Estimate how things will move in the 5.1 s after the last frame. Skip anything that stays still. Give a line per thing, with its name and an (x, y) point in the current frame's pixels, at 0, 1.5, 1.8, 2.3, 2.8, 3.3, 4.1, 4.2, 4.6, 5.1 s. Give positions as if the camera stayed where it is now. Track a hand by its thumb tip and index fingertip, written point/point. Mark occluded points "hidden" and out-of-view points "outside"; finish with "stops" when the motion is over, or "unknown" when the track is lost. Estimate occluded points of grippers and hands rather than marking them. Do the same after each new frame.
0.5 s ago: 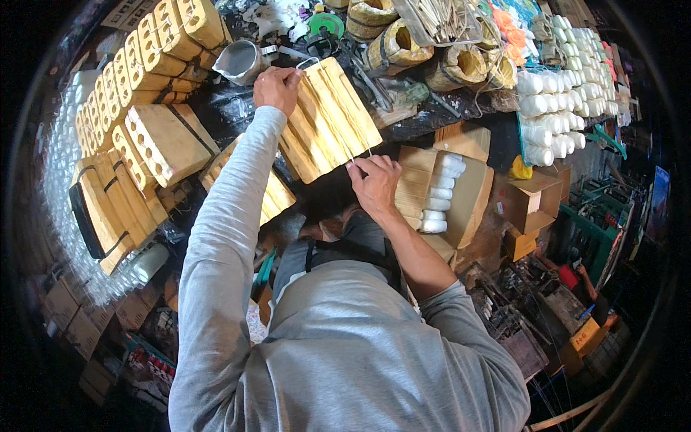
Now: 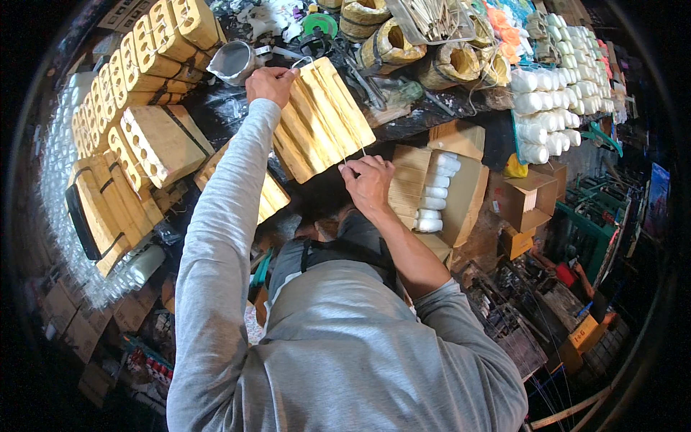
white looped wick string: hidden hidden (207, 255) (86, 280) hidden (39, 228) (300, 131) (301, 127) (302, 128) (294, 130)
left hand: (297, 70)/(285, 72) (233, 212)/(231, 209) (188, 257)/(184, 252) (72, 373)/(60, 350) unknown
right hand: (344, 168)/(348, 167) (335, 226)/(342, 224) (214, 254)/(208, 230) (115, 283)/(129, 266) (137, 234)/(148, 229) (169, 281)/(169, 284) (335, 182)/(334, 184) (337, 178)/(337, 179) (336, 173)/(337, 173) (319, 186)/(330, 174)

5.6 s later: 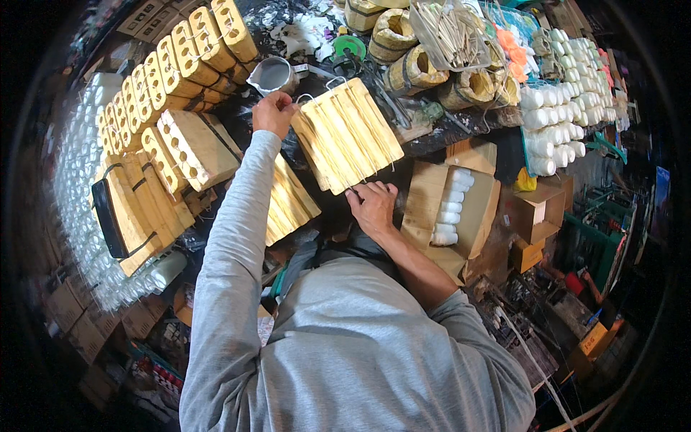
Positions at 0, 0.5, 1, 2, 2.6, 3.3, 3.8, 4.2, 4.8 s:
small metal pouring pitcher: (273, 77) (273, 77) (273, 77) (273, 77) (273, 77) (265, 105) (268, 98) (279, 93) (279, 90)
left hand: (296, 106)/(287, 102) (317, 106)/(294, 106) (305, 223)/(296, 222) (292, 231)/(283, 224) (269, 92)/(260, 95) (255, 117)/(265, 116) (277, 117)/(281, 116) (289, 115)/(288, 114) (297, 114)/(298, 107)
right hand: (349, 193)/(353, 191) (359, 204)/(366, 194) (277, 149)/(285, 126) (269, 91)/(273, 92) (275, 103)/(271, 105) (284, 88)/(288, 69) (288, 121)/(287, 98) (283, 123)/(299, 117) (306, 135)/(308, 126)

